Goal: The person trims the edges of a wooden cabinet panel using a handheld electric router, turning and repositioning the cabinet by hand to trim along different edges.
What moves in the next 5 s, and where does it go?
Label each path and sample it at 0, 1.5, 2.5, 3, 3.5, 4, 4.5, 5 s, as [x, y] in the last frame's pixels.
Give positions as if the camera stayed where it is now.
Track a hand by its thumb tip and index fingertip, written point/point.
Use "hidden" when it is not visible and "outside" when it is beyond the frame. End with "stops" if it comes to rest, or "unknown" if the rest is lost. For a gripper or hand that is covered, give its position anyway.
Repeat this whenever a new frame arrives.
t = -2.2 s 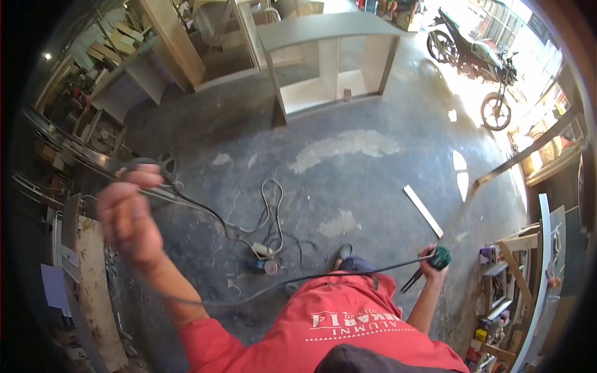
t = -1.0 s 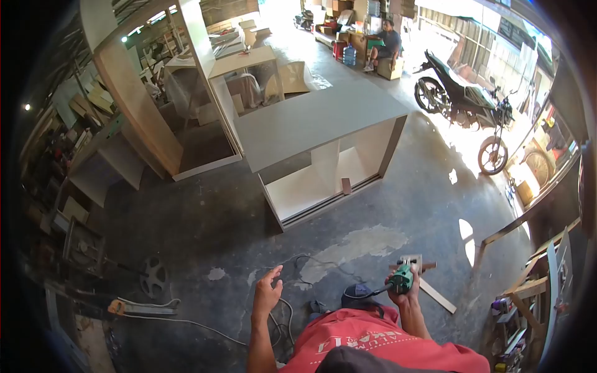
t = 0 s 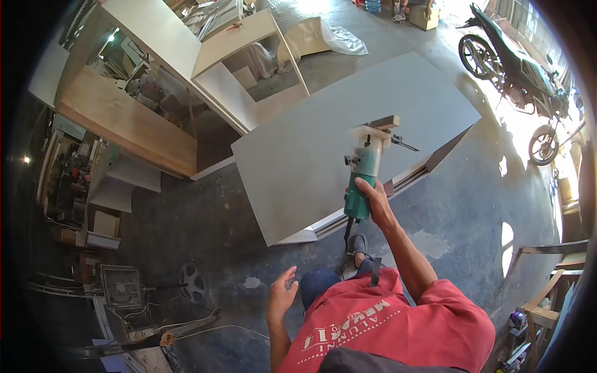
green electric trim router with guide fence and power cord: [364, 174] [325, 164] [335, 160] stops
left hand: [296, 282]/[294, 267] [257, 220]/[249, 208] [260, 213]/[259, 212] [260, 206]/[256, 204] [254, 189]/[250, 187] [251, 189]/[248, 189] [242, 167]/[238, 165] [240, 145]/[238, 140]
right hand: [359, 178]/[354, 180] [316, 166]/[321, 169] [340, 171]/[337, 180] [341, 177]/[340, 184] [341, 178]/[341, 183] [272, 194]/[274, 187] [271, 195]/[277, 199] [270, 196]/[278, 199]

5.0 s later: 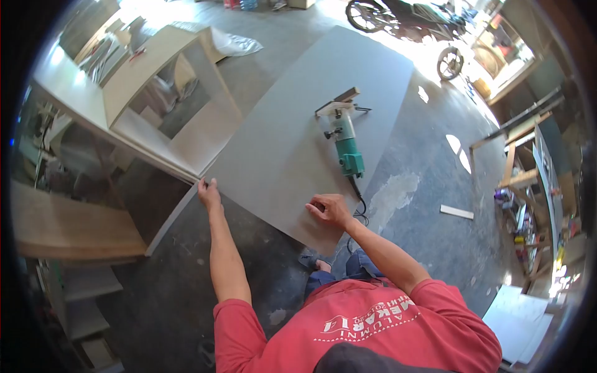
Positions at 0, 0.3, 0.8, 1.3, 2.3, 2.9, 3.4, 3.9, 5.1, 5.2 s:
left hand: [213, 178]/[205, 175] [212, 178]/[206, 175] [212, 174]/[204, 175] [217, 178]/[219, 165] [219, 175]/[227, 158] [242, 143]/[253, 125] stops
right hand: [308, 206]/[314, 205] [309, 205]/[317, 204] [308, 203]/[316, 199] [316, 187]/[323, 180] [253, 151]/[259, 148] [277, 185]/[295, 187] [299, 230]/[294, 239] [303, 231]/[299, 241] [336, 258]/[337, 260] [336, 258]/[337, 259]

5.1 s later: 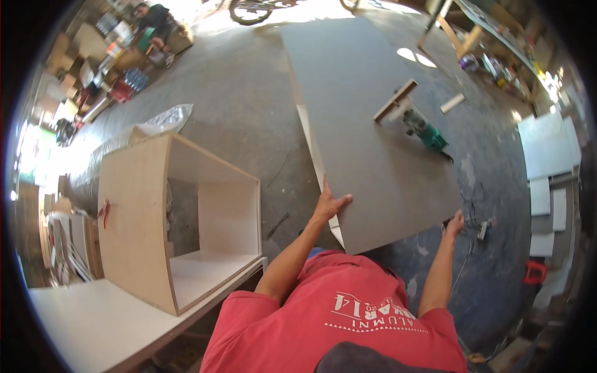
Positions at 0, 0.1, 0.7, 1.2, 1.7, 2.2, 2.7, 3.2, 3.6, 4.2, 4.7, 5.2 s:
green electric trim router with guide fence and power cord: [417, 123] [417, 123] [417, 123] [417, 123] [417, 123] [418, 126] [445, 164] [493, 311] [463, 316] [435, 325] [428, 336] [402, 322]
left hand: [350, 195]/[327, 172] [351, 196]/[327, 171] [351, 197]/[326, 171] [351, 196]/[325, 171] [352, 196]/[332, 176] [309, 238]/[290, 231] [283, 220]/[275, 211] [340, 209]/[339, 191] [376, 245]/[391, 231] [374, 246]/[391, 235] [354, 247]/[371, 235] [442, 316]/[452, 310]
right hand: [460, 209]/[456, 209] [460, 209]/[456, 209] [464, 204]/[460, 205] [464, 203]/[461, 206] [438, 159]/[434, 160] [432, 127]/[415, 123] [469, 168]/[456, 156] [497, 331]/[510, 299] [473, 324]/[470, 308] [446, 330]/[444, 318] [434, 341]/[437, 328] [385, 316]/[404, 309]

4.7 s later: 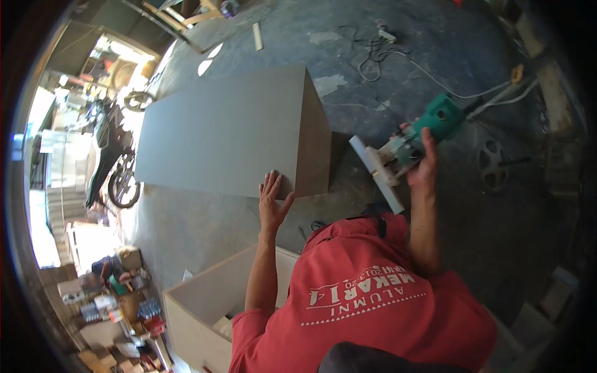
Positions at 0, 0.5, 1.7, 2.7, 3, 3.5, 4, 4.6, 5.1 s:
green electric trim router with guide fence and power cord: [417, 137] [334, 180] [323, 177] [302, 177] [300, 162] [301, 124] [356, 150] [343, 180] [322, 181]
left hand: [288, 194]/[279, 174] [295, 138]/[312, 116] [262, 165]/[241, 149] [265, 164]/[245, 148] [264, 165]/[244, 149] [265, 166]/[245, 149] [299, 176]/[285, 150] [274, 173]/[255, 154] unknown
right hand: [425, 131]/[414, 121] [313, 199]/[319, 173] [305, 182]/[314, 168] [284, 183]/[296, 171] [282, 169]/[295, 157] [283, 132]/[298, 117] [337, 152]/[354, 141] [323, 184]/[336, 173] [303, 187]/[316, 176]

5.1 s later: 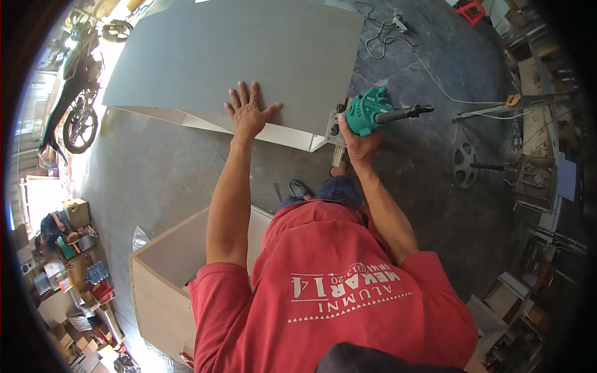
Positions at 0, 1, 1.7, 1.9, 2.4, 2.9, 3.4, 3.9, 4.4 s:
green electric trim router with guide fence and power cord: [361, 116] [364, 84] [355, 128] [356, 137] [361, 100] [356, 130] [362, 93] [370, 59] [373, 31]
right hand: [339, 117]/[354, 110] [341, 84]/[361, 75] [335, 126]/[344, 117] [335, 136]/[344, 127] [341, 98]/[354, 91] [336, 130]/[347, 122] [343, 93]/[355, 84] [353, 54]/[366, 50] [360, 26]/[374, 21]

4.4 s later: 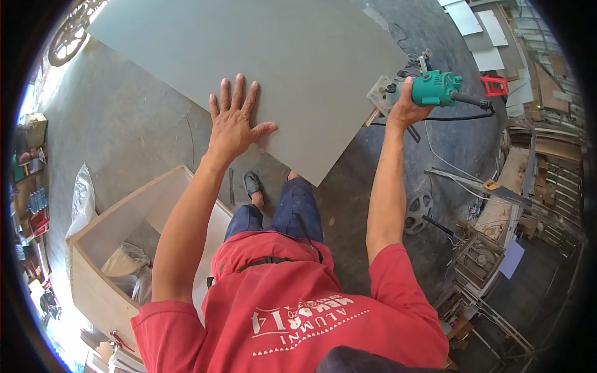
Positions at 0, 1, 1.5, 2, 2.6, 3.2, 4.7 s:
green electric trim router with guide fence and power cord: [420, 91] [438, 54] [453, 69] [390, 212] [404, 196] [416, 182] [423, 16]
right hand: [410, 79]/[427, 81] [431, 42]/[447, 47] [450, 59]/[460, 64] [385, 210]/[384, 212] [368, 233]/[367, 235] [409, 186]/[409, 189] [424, 18]/[416, 20]

